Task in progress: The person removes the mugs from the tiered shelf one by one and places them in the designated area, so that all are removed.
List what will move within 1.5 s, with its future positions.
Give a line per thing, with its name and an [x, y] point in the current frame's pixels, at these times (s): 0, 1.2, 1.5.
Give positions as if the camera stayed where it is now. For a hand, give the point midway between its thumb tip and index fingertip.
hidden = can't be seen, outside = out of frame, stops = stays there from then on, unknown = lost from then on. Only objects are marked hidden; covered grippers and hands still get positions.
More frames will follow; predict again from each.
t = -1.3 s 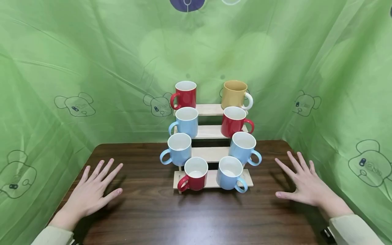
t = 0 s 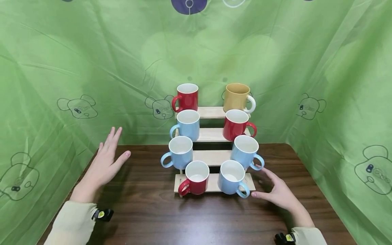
left hand: [122, 141] [147, 105] [162, 98]

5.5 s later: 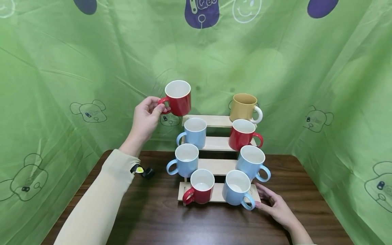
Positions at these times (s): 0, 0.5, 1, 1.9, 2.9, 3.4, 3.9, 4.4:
red mug with white interior: [178, 98] [164, 107] [155, 120] [155, 140] [162, 153] [164, 154] stops
left hand: [162, 103] [149, 115] [140, 127] [142, 149] [151, 160] [153, 161] stops

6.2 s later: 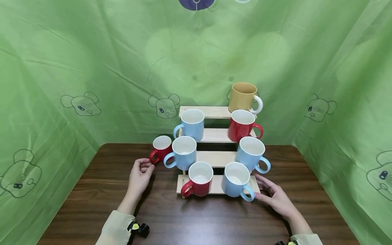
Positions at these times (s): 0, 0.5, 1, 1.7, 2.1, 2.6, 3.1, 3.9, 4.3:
left hand: [149, 164] [164, 174] [174, 182] [178, 184] stops
right hand: [254, 185] [255, 185] [255, 186] [255, 185] [255, 186] [255, 185] [263, 179] [269, 120] [262, 104]

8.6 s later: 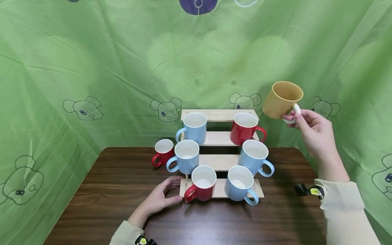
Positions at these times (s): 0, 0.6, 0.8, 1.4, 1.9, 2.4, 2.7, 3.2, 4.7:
yellow mug with white handle: [282, 100] [286, 118] [291, 120] [288, 130] [280, 142] [276, 145] [274, 148] [273, 149] [271, 151]
right hand: [293, 114] [296, 132] [299, 134] [295, 144] [288, 155] [283, 159] [282, 160] [279, 163] [276, 166]

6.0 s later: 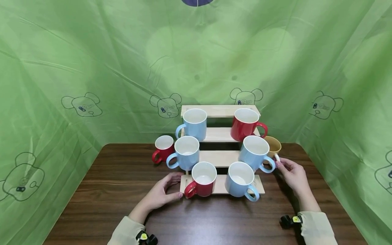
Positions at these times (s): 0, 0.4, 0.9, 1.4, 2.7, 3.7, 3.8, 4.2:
right hand: [277, 162] [286, 153] [283, 136] [273, 127] [261, 129] stops

